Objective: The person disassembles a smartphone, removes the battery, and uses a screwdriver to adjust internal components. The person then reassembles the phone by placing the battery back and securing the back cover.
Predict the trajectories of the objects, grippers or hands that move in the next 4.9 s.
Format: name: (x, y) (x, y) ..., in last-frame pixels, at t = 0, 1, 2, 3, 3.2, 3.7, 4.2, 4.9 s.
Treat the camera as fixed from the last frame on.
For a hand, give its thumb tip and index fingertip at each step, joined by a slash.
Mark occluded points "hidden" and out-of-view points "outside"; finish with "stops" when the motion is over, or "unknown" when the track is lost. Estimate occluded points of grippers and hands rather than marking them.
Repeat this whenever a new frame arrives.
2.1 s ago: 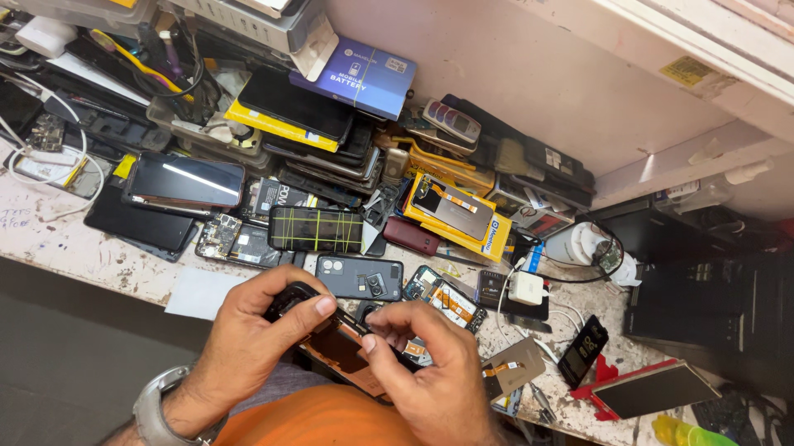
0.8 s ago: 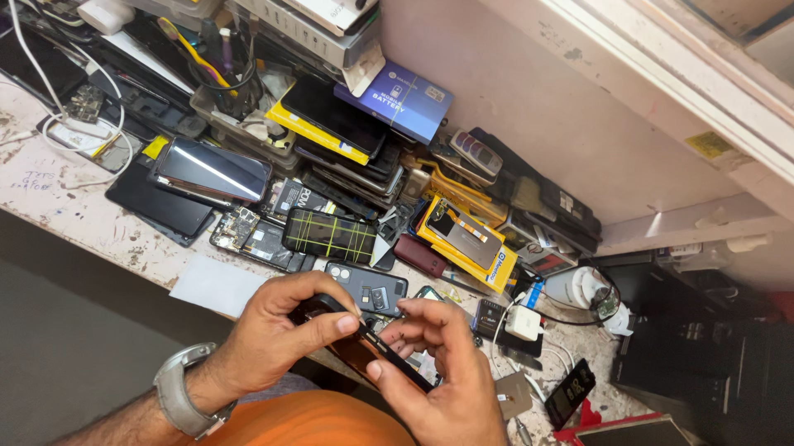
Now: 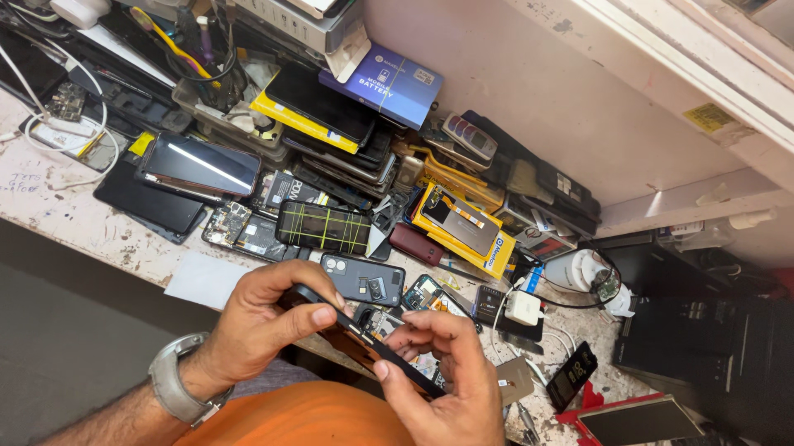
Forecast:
black smartphone with back cover removed: (357, 342) (380, 332) (392, 310) (407, 287) (404, 283) (381, 266) (369, 263) (312, 300)
left hand: (329, 315)/(331, 306) (344, 258)/(365, 281) (357, 282)/(381, 294) (373, 332)/(394, 320) (372, 329)/(392, 307) (356, 317)/(378, 299) (348, 316)/(369, 302) (323, 319)/(306, 286)
right hand: (383, 366)/(410, 319) (422, 327)/(444, 303) (429, 316)/(443, 303) (442, 303)/(454, 298) (443, 299)/(449, 285) (431, 331)/(437, 305) (433, 328)/(433, 305) (336, 370)/(356, 332)

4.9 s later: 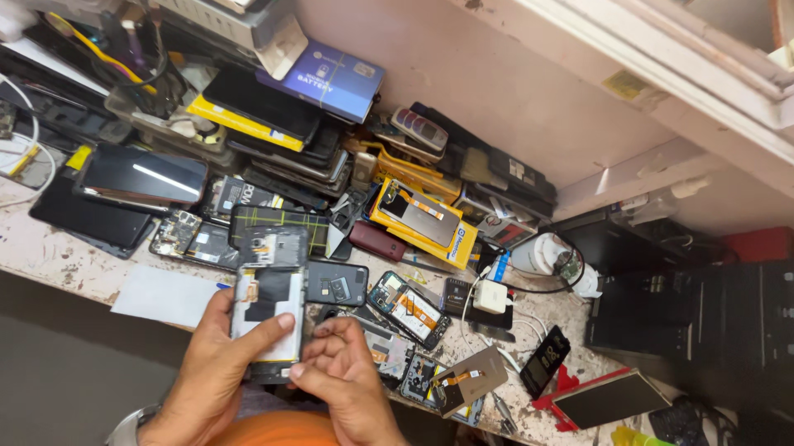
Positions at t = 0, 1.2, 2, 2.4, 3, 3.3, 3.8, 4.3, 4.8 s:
black smartphone with back cover removed: (269, 304) (260, 316) (275, 312) (280, 321) (277, 332) (278, 332) (277, 319) (279, 310) (281, 312)
left hand: (281, 321)/(264, 289) (270, 345)/(259, 303) (278, 320)/(295, 275) (289, 328)/(303, 286) (264, 328)/(309, 304) (275, 332)/(310, 289) (289, 341)/(285, 273) (300, 345)/(259, 258) (289, 333)/(265, 268)
right hand: (297, 372)/(318, 332) (291, 333)/(310, 312) (297, 333)/(319, 308) (303, 326)/(323, 299) (290, 331)/(312, 298) (292, 333)/(315, 299) (307, 329)/(326, 306) (313, 330)/(331, 301) (319, 325)/(336, 299)

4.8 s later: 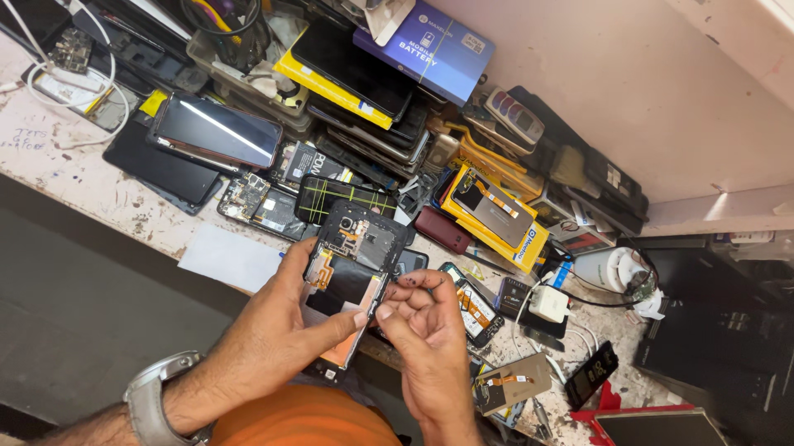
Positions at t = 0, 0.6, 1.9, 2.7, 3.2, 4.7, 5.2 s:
black smartphone with back cover removed: (347, 290) (351, 293) (347, 295) (337, 302) (336, 304) (324, 336) (295, 310)
left hand: (357, 316)/(334, 240) (355, 317)/(324, 236) (354, 319)/(342, 246) (347, 328)/(336, 253) (348, 331)/(332, 255) (297, 339)/(373, 313) (295, 313)/(318, 266)
right hand: (384, 310)/(404, 284) (383, 315)/(396, 284) (381, 323)/(394, 292) (380, 315)/(401, 289) (384, 307)/(400, 280) (401, 294)/(429, 255) (438, 261)/(444, 247)

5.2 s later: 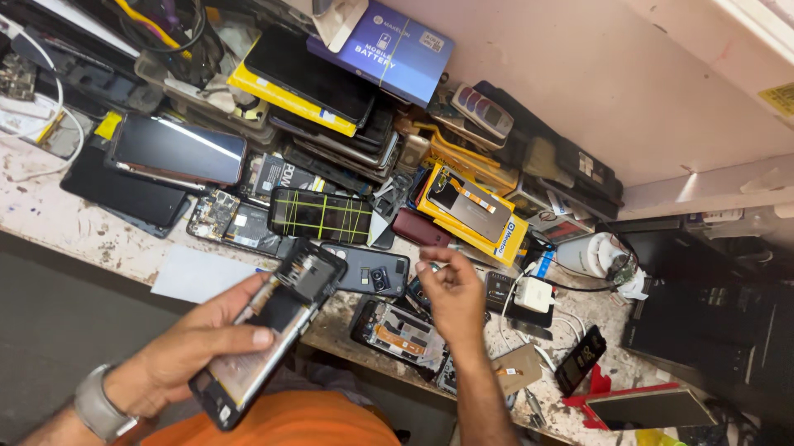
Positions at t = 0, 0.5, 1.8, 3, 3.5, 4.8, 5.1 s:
black smartphone with back cover removed: (269, 332) (261, 321) (276, 319) (319, 312) (315, 342) (296, 325) (308, 332)
small flex cable with red tab: hidden hidden (366, 279) (362, 312) (342, 330) (400, 298) (396, 290)
left hand: (268, 337)/(292, 283) (263, 323)/(283, 276) (293, 328)/(303, 293) (329, 337)/(339, 318) (323, 319)/(337, 337) (297, 311)/(303, 306) (306, 345)/(309, 305)
right hand: (417, 264)/(422, 249) (363, 285)/(365, 268) (361, 287)/(366, 273) (361, 320)/(380, 310) (339, 343)/(354, 347) (409, 297)/(407, 292) (405, 292)/(408, 292)

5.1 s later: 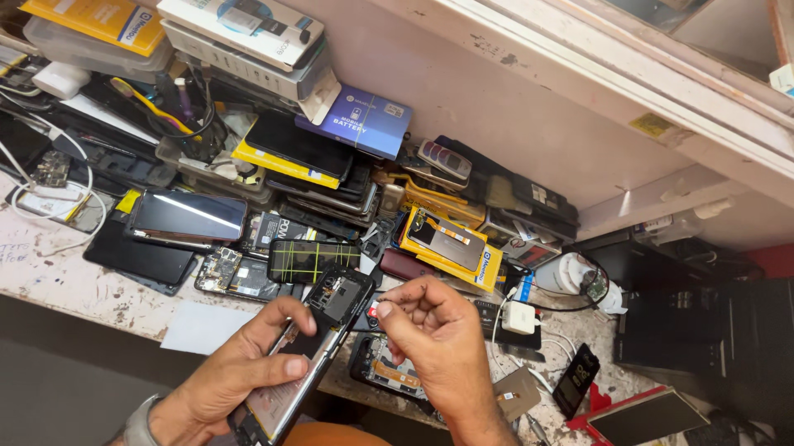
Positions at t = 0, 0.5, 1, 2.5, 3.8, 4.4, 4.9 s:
black smartphone with back cover removed: (304, 356) (315, 353) (328, 347) (303, 420) (291, 435) (283, 434) (276, 432)
small flex cable with red tab: (375, 308) (380, 309) (388, 301) (361, 345) (357, 379) (329, 364) (320, 365)
left hand: (302, 365)/(305, 333) (325, 373)/(315, 322) (336, 366)/(326, 321) (304, 405)/(325, 383) (290, 419)/(320, 399) (288, 408)/outside (276, 404)/outside
right hand: (382, 308)/(386, 310) (381, 316)/(387, 315) (390, 303)/(397, 294) (397, 375)/(362, 366) (367, 399)/(356, 385) (338, 370)/(338, 354) (339, 369)/(332, 359)

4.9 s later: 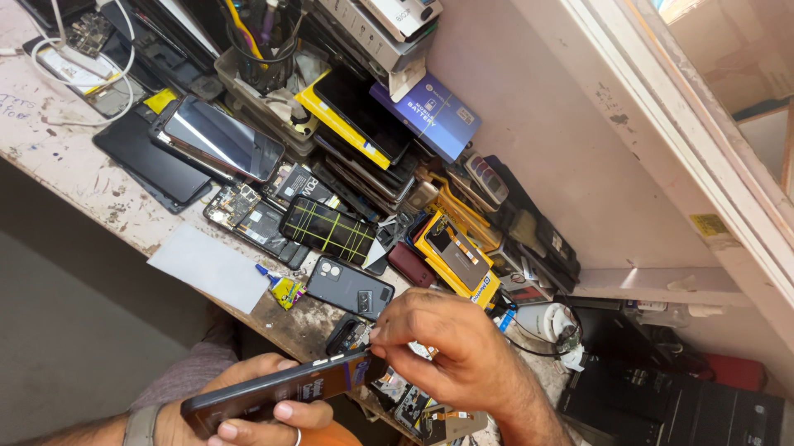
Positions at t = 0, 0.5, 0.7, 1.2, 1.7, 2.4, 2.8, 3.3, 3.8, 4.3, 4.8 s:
black smartphone with back cover removed: (283, 393) (318, 312) (326, 303) (337, 312) (337, 310) (353, 285) (355, 287) (318, 301) (254, 416) (270, 401) (267, 408)
small flex cable with red tab: (370, 346) (426, 277) (416, 268) (409, 270) (407, 267) (410, 251) (405, 256) (433, 269) (368, 353) (353, 349) (362, 376)
left hand: (287, 365)/(280, 411) (316, 335)/(311, 281) (342, 320)/(306, 275) (356, 325)/(319, 285) (356, 322)/(318, 287) (363, 275)/(315, 207) (387, 254)/(353, 208) (352, 231)/(351, 258) (328, 352)/(346, 394) (327, 335)/(345, 373) (324, 386)/(327, 378)
right hand: (385, 355)/(386, 344) (423, 284)/(447, 278) (413, 276)/(433, 274) (405, 275)/(424, 275) (402, 271)/(419, 277) (404, 257)/(423, 256) (399, 259)/(419, 262) (433, 275)/(451, 273) (377, 357)/(395, 340) (357, 359)/(371, 344) (363, 383)/(380, 365)

